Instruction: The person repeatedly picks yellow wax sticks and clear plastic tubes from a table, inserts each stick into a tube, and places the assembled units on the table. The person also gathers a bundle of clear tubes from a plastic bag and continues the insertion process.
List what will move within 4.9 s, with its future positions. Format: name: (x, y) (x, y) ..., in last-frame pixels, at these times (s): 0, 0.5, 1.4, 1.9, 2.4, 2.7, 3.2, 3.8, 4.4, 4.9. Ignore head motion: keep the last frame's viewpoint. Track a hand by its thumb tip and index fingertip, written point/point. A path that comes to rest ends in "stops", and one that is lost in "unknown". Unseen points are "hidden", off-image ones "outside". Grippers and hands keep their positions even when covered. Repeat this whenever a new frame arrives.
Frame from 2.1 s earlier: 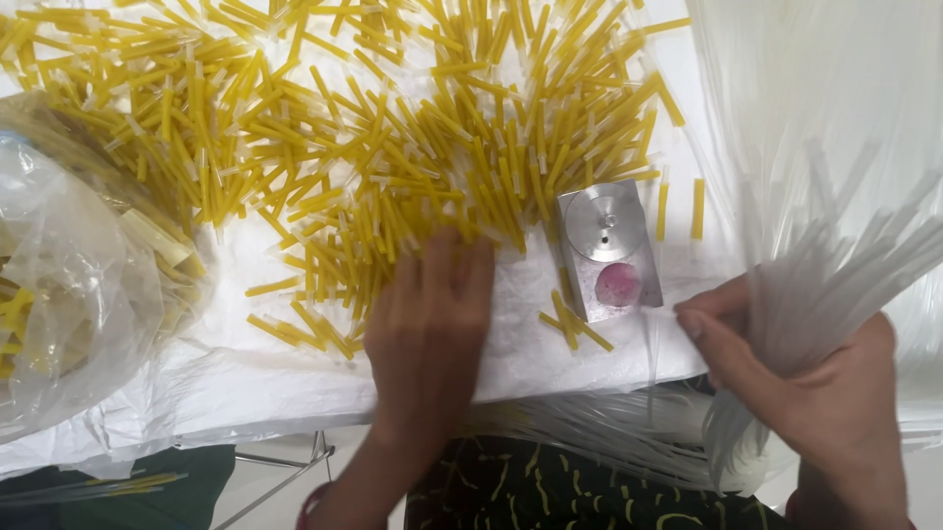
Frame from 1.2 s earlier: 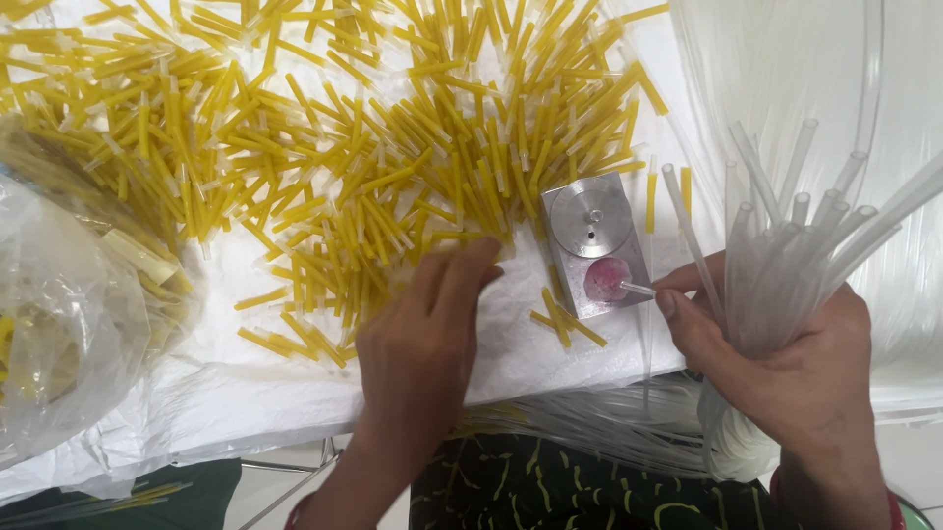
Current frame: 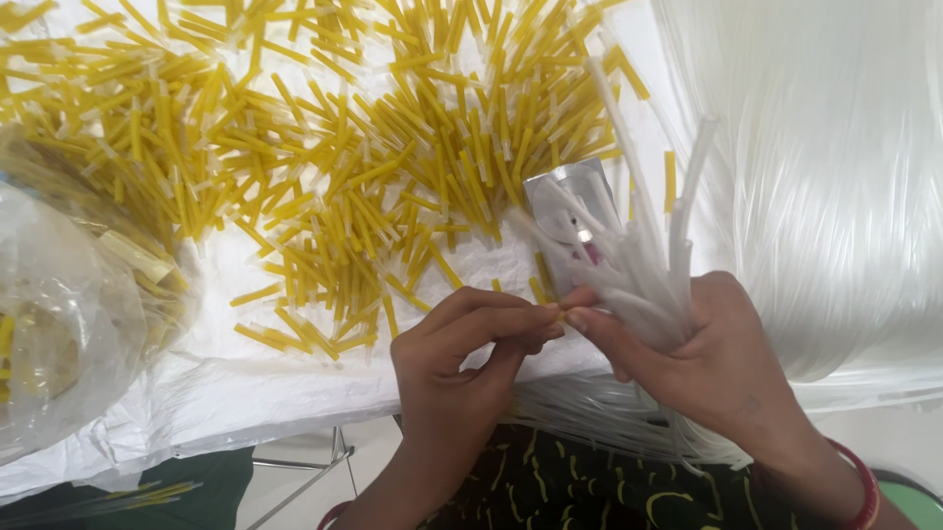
bundle of clear plastic tubes: (648, 294) (718, 289) (746, 292) (663, 279) (690, 321) (601, 319) (627, 303) (777, 281) (730, 315) (651, 315)
short yellow stick: (560, 315) (516, 417) hidden hidden hidden hidden hidden hidden hidden hidden
short yellow stick: hidden (494, 310) (494, 307) (537, 319) (555, 326) hidden hidden hidden hidden hidden
short yellow stick: (446, 271) (446, 271) (446, 271) (446, 271) (446, 271) (446, 271) (446, 271) (392, 285) (542, 318) (551, 321)
left hand: (531, 331)/(551, 310) (511, 404)/(518, 384) (527, 331)/(504, 309) (522, 327)/(521, 303) (549, 338)/(546, 313) (534, 346)/(542, 326) (538, 357)/(555, 340) (448, 302)/(453, 285) (532, 326)/(533, 301) (533, 331)/(535, 314)
right hand: (583, 326)/(568, 305) (628, 323)/(601, 327) (629, 335)/(629, 321) (605, 303)/(610, 274) (601, 344)/(604, 316) (587, 355)/(571, 314) (581, 339)/(589, 352) (660, 309)/(660, 297) (618, 322)/(616, 298) (579, 337)/(580, 311)

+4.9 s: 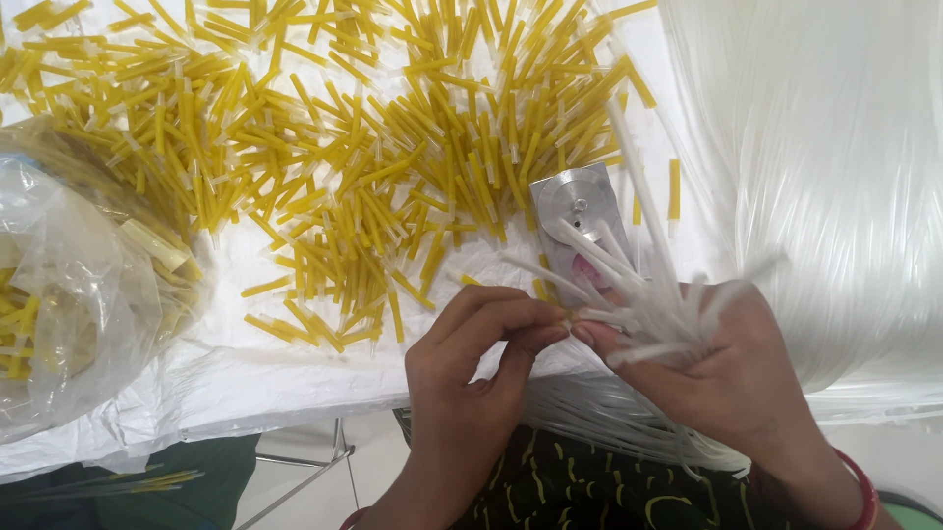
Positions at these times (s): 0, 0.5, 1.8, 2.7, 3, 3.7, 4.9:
bundle of clear plastic tubes: (666, 317) (636, 313) (756, 300) (755, 339) (726, 342) (650, 315) (737, 279)
short yellow stick: hidden hidden hidden (557, 332) (555, 331) (488, 375) hidden
left hand: (547, 329)/(550, 312) (554, 348)/(560, 341) (493, 311)/(480, 284) (525, 341)/(550, 306) (542, 341)/(551, 316) (549, 345)/(567, 329) (498, 332)/(520, 284)
right hand: (593, 336)/(595, 311) (593, 350)/(594, 349) (650, 335)/(642, 326) (623, 344)/(614, 321) (612, 343)/(607, 318) (596, 336)/(587, 336) (635, 299)/(638, 280)

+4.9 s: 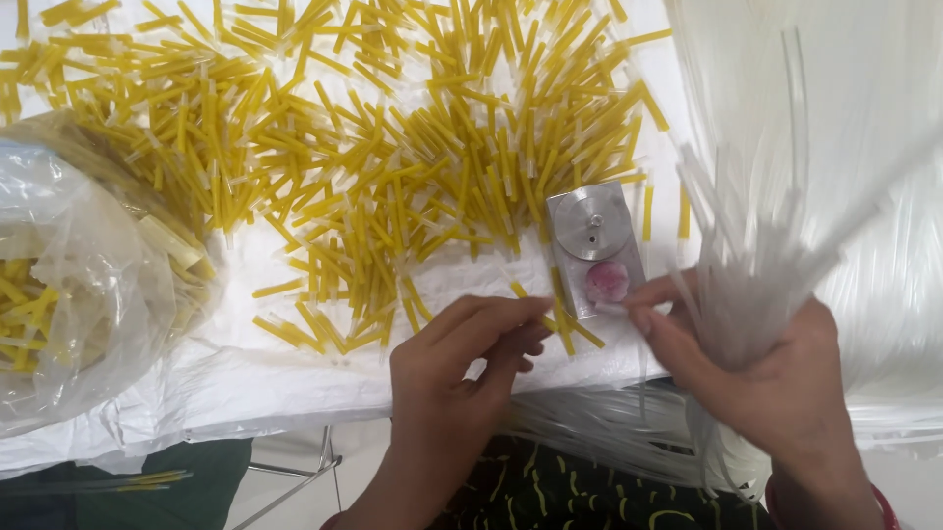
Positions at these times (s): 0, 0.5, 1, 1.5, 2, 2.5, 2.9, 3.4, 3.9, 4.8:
bundle of clear plastic tubes: (748, 302) (756, 330) (679, 309) (751, 293) (764, 285) (766, 352) (775, 309) (740, 298) (707, 319) (615, 397)
short yellow stick: hidden (586, 328) (584, 327) (517, 470) hidden hidden hidden hidden hidden hidden
short yellow stick: hidden hidden hidden hidden hidden hidden hidden (573, 291) (595, 314) hidden
left hand: (515, 341)/(540, 295) (577, 341)/(577, 321) (561, 337)/(579, 321) (543, 414)/(546, 396) (645, 422)/(634, 389) (653, 369)/(652, 353) (469, 261)/(483, 238) (561, 299)/(563, 276) (581, 320)/(586, 300) (556, 395)/(578, 371)
right hand: (648, 316)/(652, 299) (631, 343)/(631, 314) (611, 340)/(603, 324) (678, 313)/(654, 306) (694, 286)/(659, 305) (703, 326)/(657, 315) (683, 310)/(686, 289) (643, 315)/(642, 294) (625, 328)/(627, 309) (611, 407)/(577, 368)

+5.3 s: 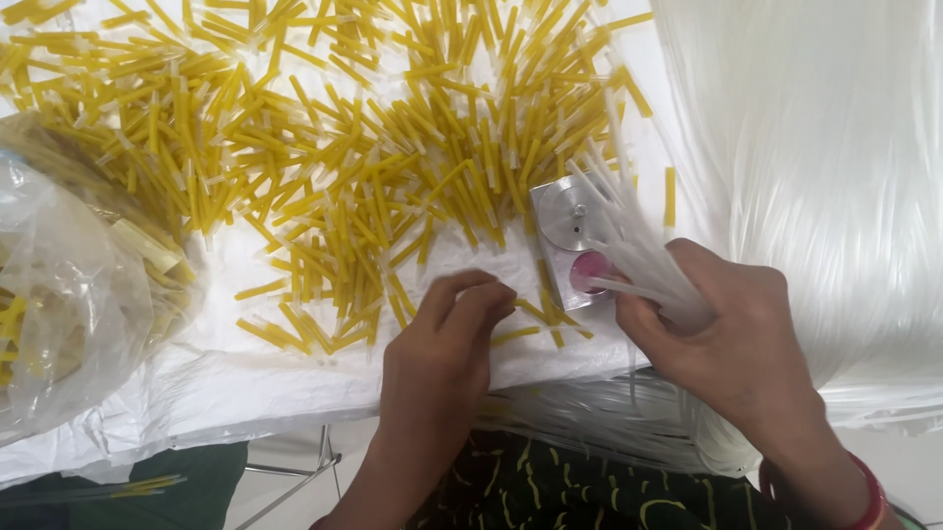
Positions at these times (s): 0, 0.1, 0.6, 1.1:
bundle of clear plastic tubes: (663, 283) (729, 291) (704, 350) (664, 323)
short yellow stick: hidden (527, 325) (562, 334) hidden
left hand: (490, 324)/(505, 298) (517, 327)/(522, 305) (546, 345)/(558, 320) (553, 352)/(572, 333)
right hand: (633, 298)/(628, 264) (632, 307)/(629, 275) (608, 350)/(602, 334) (602, 344)/(592, 345)

